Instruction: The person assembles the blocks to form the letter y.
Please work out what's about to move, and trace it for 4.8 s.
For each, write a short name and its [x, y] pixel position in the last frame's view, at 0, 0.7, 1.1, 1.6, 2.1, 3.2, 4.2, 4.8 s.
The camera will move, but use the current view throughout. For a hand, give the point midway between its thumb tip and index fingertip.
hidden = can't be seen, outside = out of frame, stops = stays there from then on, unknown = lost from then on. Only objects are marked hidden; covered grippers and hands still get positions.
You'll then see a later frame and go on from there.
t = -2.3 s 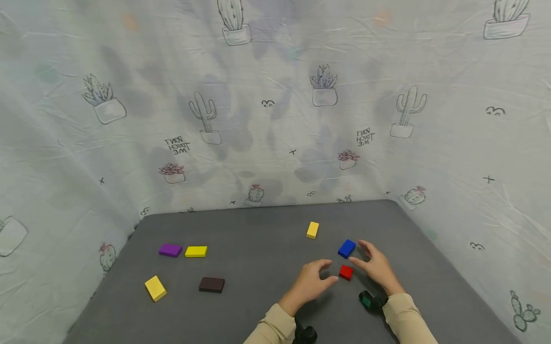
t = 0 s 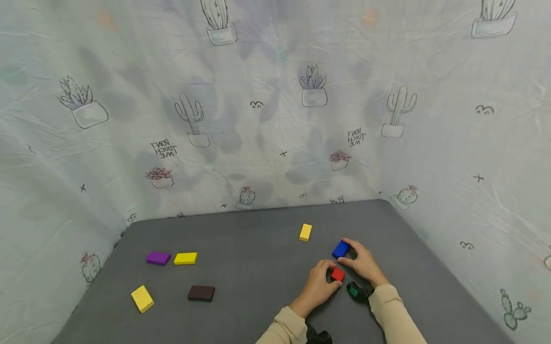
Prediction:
small red block: [338, 274] [332, 270] [322, 269] [313, 266] [306, 265] [294, 262] stops
blue block: [341, 249] [342, 250] [340, 251] [332, 252] [324, 252] [304, 249] stops
left hand: [338, 277] [332, 273] [321, 271] [312, 269] [305, 268] [293, 264] stops
right hand: [339, 250] [340, 250] [339, 250] [330, 253] [321, 253] [301, 250] stops

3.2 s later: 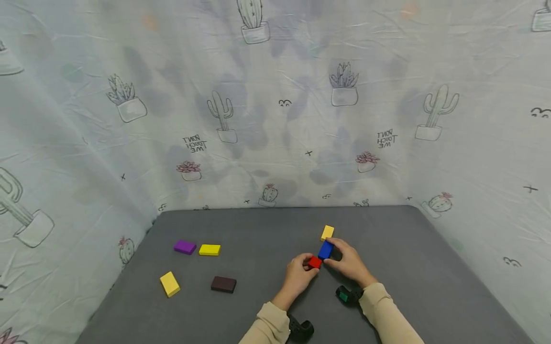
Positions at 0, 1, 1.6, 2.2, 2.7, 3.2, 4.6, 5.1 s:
left hand: [314, 265] [314, 265] [314, 263] [315, 262] [317, 261] [312, 261] [236, 275] [216, 278]

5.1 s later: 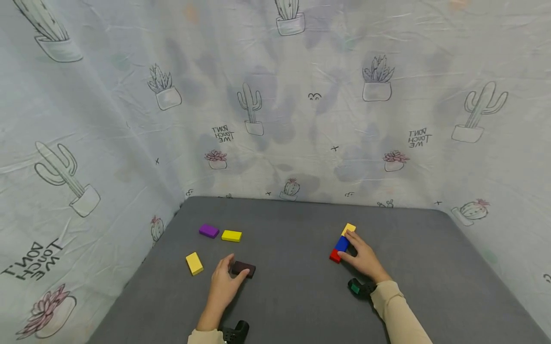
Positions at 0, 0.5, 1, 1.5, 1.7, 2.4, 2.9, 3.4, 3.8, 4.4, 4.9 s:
dark brown block: [244, 269] [244, 268] [244, 266] [244, 263] [246, 262] [262, 256] [283, 251] [299, 250] [309, 248] [321, 246] [325, 248]
left hand: [238, 265] [241, 270] [240, 269] [240, 265] [242, 264] [258, 257] [279, 252] [296, 250] [306, 248] [318, 246] [321, 247]

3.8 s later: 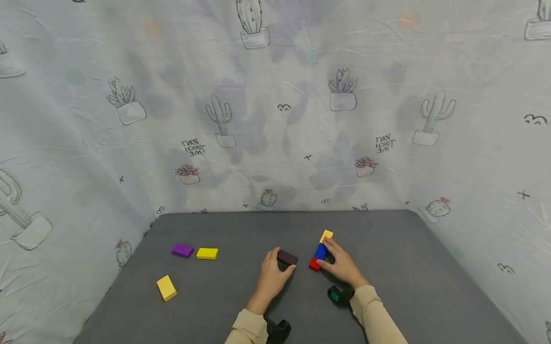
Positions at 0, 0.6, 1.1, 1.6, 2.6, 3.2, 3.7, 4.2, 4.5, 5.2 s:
dark brown block: [288, 258] [299, 255] [303, 257] [304, 258] [299, 253] stops
bright yellow block: [207, 253] [207, 253] [207, 253] [207, 253] [207, 253] [202, 240] [201, 246] stops
left hand: [284, 258] [296, 255] [300, 256] [301, 258] [243, 246] [208, 246] [193, 253] [193, 251] [194, 250] [197, 249]

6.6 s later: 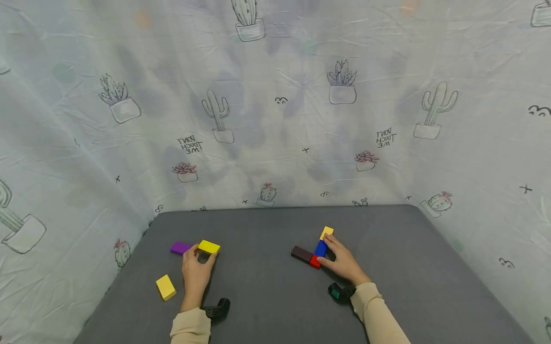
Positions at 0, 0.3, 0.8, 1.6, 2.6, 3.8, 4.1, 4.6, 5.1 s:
bright yellow block: [209, 247] [216, 245] [236, 242] [272, 245] [286, 247] stops
left hand: [201, 252] [208, 249] [229, 246] [268, 247] [282, 250] [227, 255] [205, 267] [161, 283] [160, 292]

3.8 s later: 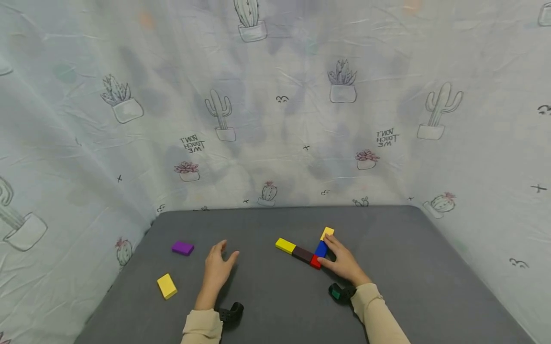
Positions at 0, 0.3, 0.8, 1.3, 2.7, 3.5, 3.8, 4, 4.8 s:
pale yellow block: [167, 286] [167, 286] [167, 286] [168, 284] [164, 283] [174, 279] [187, 277] [196, 276] [255, 275]
left hand: [228, 249] [206, 260] [164, 275] [163, 284] [158, 286] [169, 281] [184, 277] [192, 276] [254, 275]

